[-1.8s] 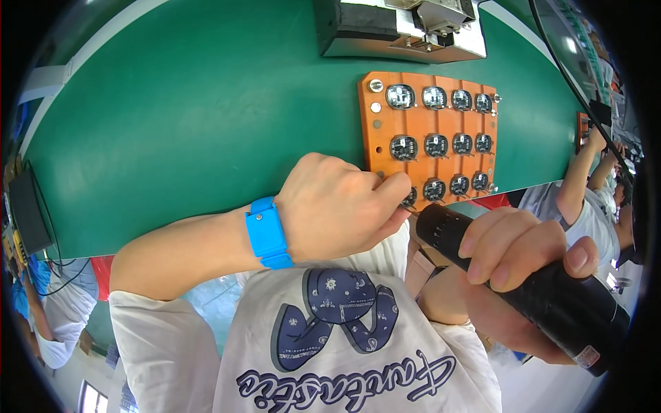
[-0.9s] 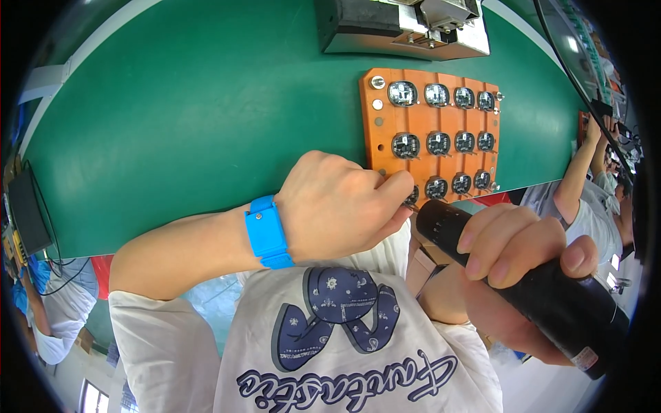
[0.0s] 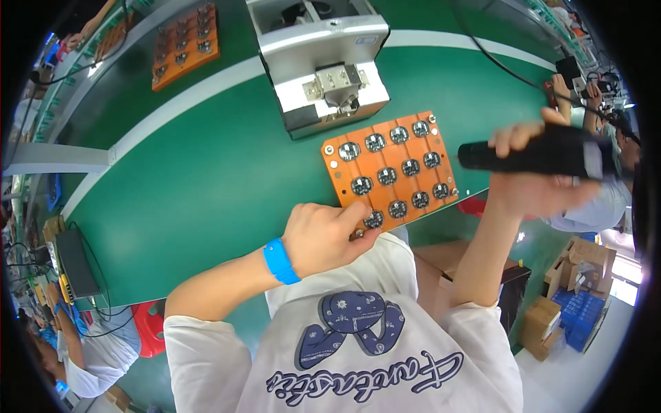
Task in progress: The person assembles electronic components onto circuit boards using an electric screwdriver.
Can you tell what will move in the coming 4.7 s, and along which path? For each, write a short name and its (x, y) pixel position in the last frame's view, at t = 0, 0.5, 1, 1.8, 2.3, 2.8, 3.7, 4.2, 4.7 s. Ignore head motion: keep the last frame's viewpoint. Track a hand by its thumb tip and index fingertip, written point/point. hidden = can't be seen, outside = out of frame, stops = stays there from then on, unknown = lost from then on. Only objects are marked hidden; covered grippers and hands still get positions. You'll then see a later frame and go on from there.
black electric screwdriver: (537, 153) (510, 122) (528, 105) (439, 109) (411, 105) (400, 109) (509, 165) (525, 178) (523, 183)
orange fixture tray with circuit boards: (395, 172) (387, 176) (352, 192) stops
left hand: (370, 232)/(363, 215) (364, 239)/(352, 222) (332, 255)/(322, 241) (330, 180)/(322, 151) (332, 177)/(323, 158) (330, 177)/(322, 158) (323, 171)/(322, 159) (309, 168)/(313, 156) (303, 170)/(321, 151)
right hand: (596, 196)/(541, 103) (562, 144)/(495, 88) (607, 150)/(511, 41) (607, 184)/(406, 3) (551, 143)/(372, 30) (559, 129)/(369, 23) (595, 228)/(537, 99) (585, 216)/(539, 123) (579, 222)/(533, 134)

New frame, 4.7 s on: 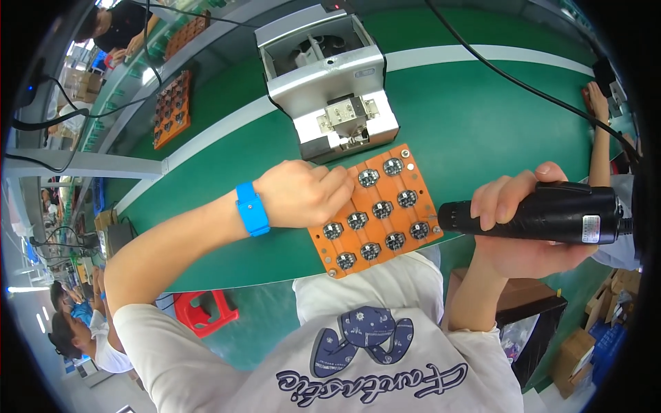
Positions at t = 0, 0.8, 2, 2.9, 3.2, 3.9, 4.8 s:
black electric screwdriver: (532, 215) (531, 211) (477, 130) (448, 122) (431, 86) (343, 150) (382, 144)
left hand: (325, 194)/(341, 177) (319, 168)/(334, 152) (350, 202)/(350, 178) (347, 207)/(340, 196) (349, 202)/(344, 184) stops
right hand: (597, 261)/(543, 157) (591, 250)/(536, 160) (630, 174)/(455, 26) unknown

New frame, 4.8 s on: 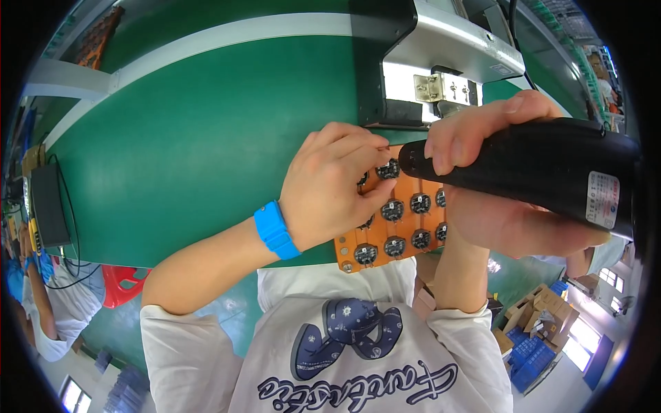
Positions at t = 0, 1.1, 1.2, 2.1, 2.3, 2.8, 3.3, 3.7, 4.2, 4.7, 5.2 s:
black electric screwdriver: (518, 168) (537, 191) (536, 191) (533, 191) (599, 107) (595, 114) (570, 180) (510, 181) (504, 182) (508, 201) (578, 153)

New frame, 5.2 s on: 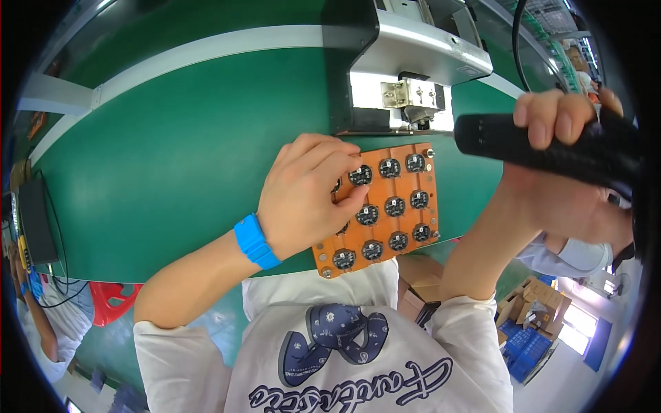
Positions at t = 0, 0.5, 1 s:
black electric screwdriver: (549, 145) (527, 208) (490, 241)
left hand: (356, 189)/(356, 163) (355, 238)/(362, 203) (356, 233)/(364, 212)
right hand: (622, 271)/(582, 79) (606, 308)/(591, 128) (550, 326)/(526, 180)

